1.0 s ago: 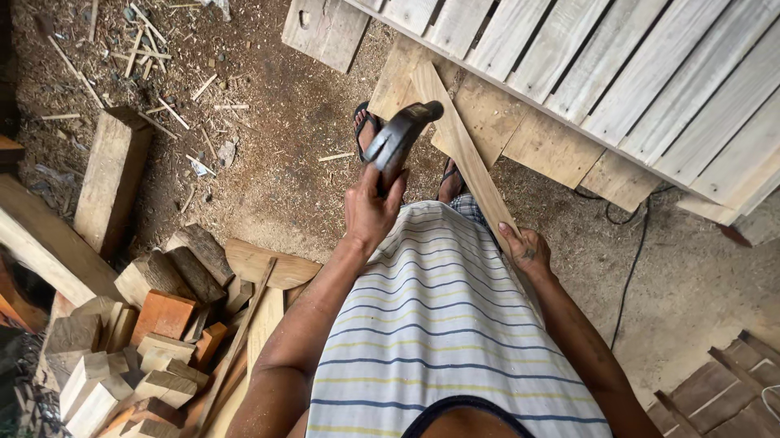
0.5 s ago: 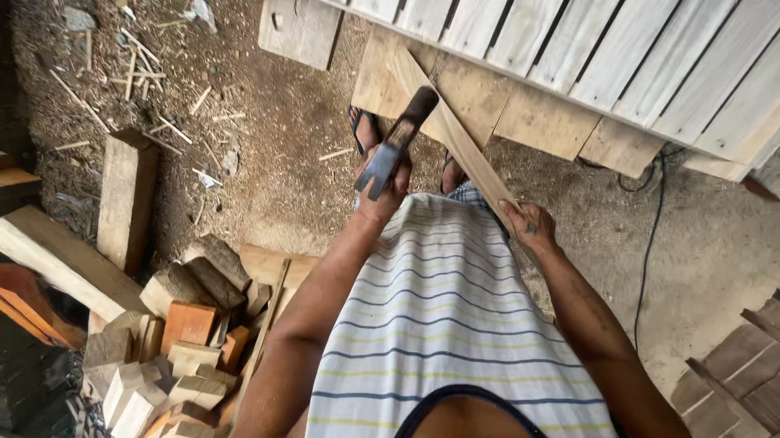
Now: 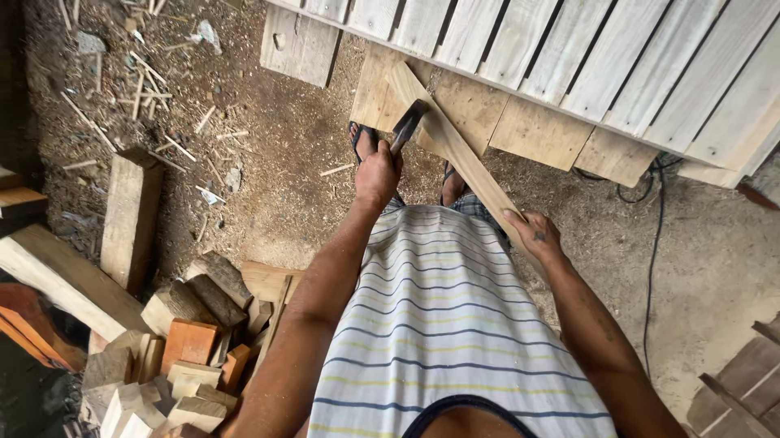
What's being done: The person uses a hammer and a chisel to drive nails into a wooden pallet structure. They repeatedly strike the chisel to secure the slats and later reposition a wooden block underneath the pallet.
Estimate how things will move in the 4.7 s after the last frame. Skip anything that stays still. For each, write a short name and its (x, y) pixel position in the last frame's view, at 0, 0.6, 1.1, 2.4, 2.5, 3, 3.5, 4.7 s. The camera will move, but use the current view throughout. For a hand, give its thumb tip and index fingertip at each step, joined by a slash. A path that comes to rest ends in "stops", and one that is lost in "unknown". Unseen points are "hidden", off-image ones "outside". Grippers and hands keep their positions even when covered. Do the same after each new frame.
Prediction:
claw hammer with brown handle: (403, 131) (372, 171) (447, 206) (513, 168) (516, 154) (394, 167) (394, 178) (477, 159)
long pale wooden slat: (497, 201) (512, 204) (504, 177) (653, 184) (650, 162) (535, 146) (565, 235) (577, 247)
left hand: (409, 143)/(392, 142) (383, 190)/(373, 183) (449, 217)/(441, 199) (509, 193)/(512, 177) (529, 196)/(537, 181) (420, 183)/(405, 169) (405, 200)/(394, 217) (478, 166)/(465, 152)
right hand: (491, 206)/(504, 225) (513, 225)/(542, 203) (496, 201)/(522, 173) (647, 213)/(763, 257) (697, 239)/(741, 185) (565, 185)/(570, 198) (532, 200)/(546, 224) (529, 203)/(538, 225)

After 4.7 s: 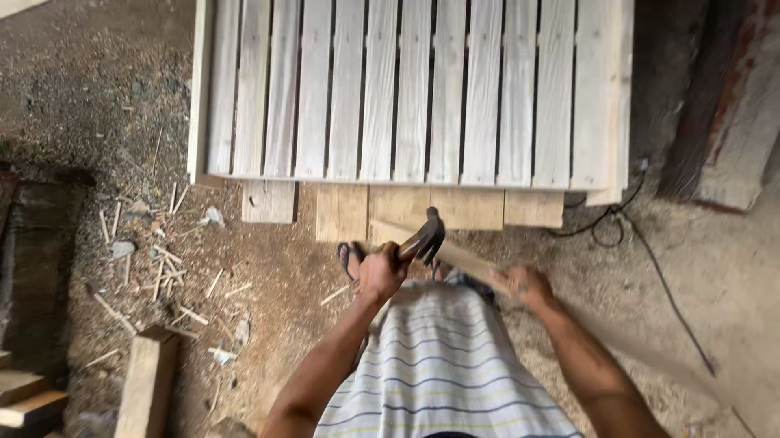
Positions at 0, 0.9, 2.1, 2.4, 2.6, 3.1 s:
claw hammer with brown handle: (414, 245) (361, 101) (350, 101) (350, 101) (350, 101) (354, 90)
long pale wooden slat: (536, 294) (481, 356) (296, 134) (162, 129) (123, 175) (127, 156)
left hand: (416, 250)/(404, 243) (350, 108)/(348, 105) (232, 247)/(237, 227) (124, 237)/(128, 236) (108, 221)/(107, 225) (109, 184)/(104, 194)
right hand: (478, 268)/(498, 286) (472, 328)/(476, 332) (209, 214)/(185, 211) (195, 126)/(209, 130) (234, 104)/(275, 122) (291, 56)/(299, 67)

